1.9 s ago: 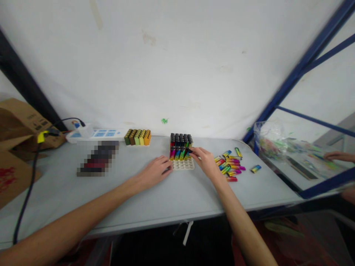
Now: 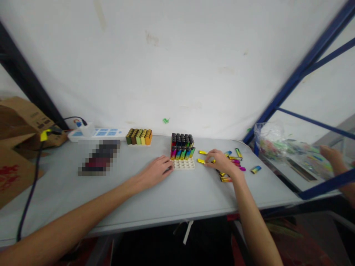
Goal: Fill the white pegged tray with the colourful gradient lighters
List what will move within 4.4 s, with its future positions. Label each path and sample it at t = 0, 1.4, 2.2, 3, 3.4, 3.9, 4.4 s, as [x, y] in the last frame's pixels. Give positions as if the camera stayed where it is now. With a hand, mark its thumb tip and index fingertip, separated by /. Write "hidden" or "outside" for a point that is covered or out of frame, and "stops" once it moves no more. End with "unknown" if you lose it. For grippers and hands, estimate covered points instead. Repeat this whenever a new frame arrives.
blue-green-gold gradient lighter: [212, 161] [194, 154] stops
right hand: [205, 164]/[205, 161] [191, 154]/[197, 153] [190, 152]/[198, 156] [189, 152]/[193, 152] [188, 152]/[194, 152] [191, 150]/[194, 151] [193, 151]/[193, 152]

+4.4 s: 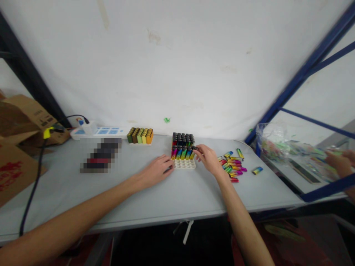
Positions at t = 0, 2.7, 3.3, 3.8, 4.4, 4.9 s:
pink-gold gradient lighter: hidden hidden hidden [228, 168] [212, 157] [182, 154]
red-gold gradient lighter: hidden [231, 180] [237, 195] stops
right hand: [194, 151]/[194, 151] [220, 154]/[220, 150] [225, 162]/[223, 156] [228, 173]/[225, 169] [210, 159]/[210, 159] [180, 156]/[181, 152]

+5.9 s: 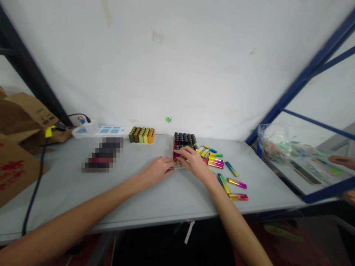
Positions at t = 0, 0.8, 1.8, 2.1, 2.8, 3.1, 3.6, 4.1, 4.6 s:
blue-yellow gradient lighter: [213, 176] [213, 176] [198, 153] [191, 157] [181, 155] stops
right hand: [178, 158]/[174, 153] [218, 167]/[217, 163] [197, 155]/[192, 151] [189, 160]/[190, 154] [180, 159]/[179, 155] [183, 158]/[183, 158] [185, 155]/[185, 149] [207, 158]/[203, 155] [206, 155]/[199, 151]

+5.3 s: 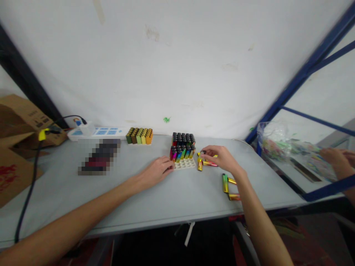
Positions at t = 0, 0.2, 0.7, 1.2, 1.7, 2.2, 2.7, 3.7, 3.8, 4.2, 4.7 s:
blue-gold gradient lighter: [206, 156] [197, 158] [185, 156] stops
green-yellow gradient lighter: [225, 183] [225, 183] [225, 183] [225, 183] [225, 183] [225, 183] [225, 183] [225, 183] [225, 183] [208, 174] [215, 192]
blue-green-gold gradient lighter: [231, 169] [231, 169] [231, 169] [231, 169] [231, 169] hidden hidden [227, 160] [225, 158] [229, 162] [229, 162]
right hand: [201, 156]/[201, 154] [194, 159]/[193, 158] [186, 156]/[189, 153] [182, 153]/[188, 152] [182, 156]/[185, 151] [208, 156]/[204, 152] [217, 153]/[213, 150] [215, 169]/[217, 157] [214, 168]/[216, 155] [208, 179]/[206, 172] [207, 166]/[207, 167]

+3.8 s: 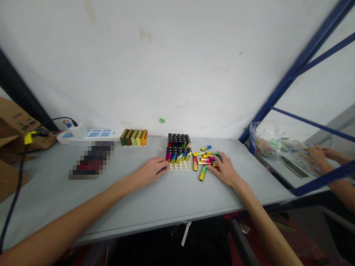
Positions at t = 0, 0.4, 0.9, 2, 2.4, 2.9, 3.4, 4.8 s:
green-yellow gradient lighter: [203, 173] [204, 174] [210, 191] [203, 212] [198, 225] [186, 153] [184, 157] [183, 156]
right hand: [209, 168]/[211, 155] [204, 179]/[201, 172] [203, 166]/[202, 167] outside [195, 237]/[190, 223] [182, 155]/[184, 151] [186, 156]/[188, 152] [204, 163]/[203, 162]

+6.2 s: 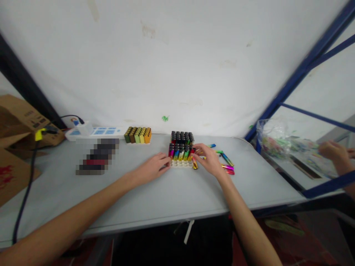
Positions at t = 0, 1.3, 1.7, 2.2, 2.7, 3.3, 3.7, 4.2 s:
red-gold gradient lighter: [195, 163] [195, 163] [194, 161] [202, 152] [191, 154] [176, 159] [174, 156] [174, 155]
right hand: [193, 154]/[193, 149] [191, 153]/[192, 152] [195, 155]/[194, 153] [200, 152]/[197, 148] [189, 154]/[189, 148] [178, 160]/[175, 157] [179, 159]/[173, 152] [202, 146]/[198, 143]

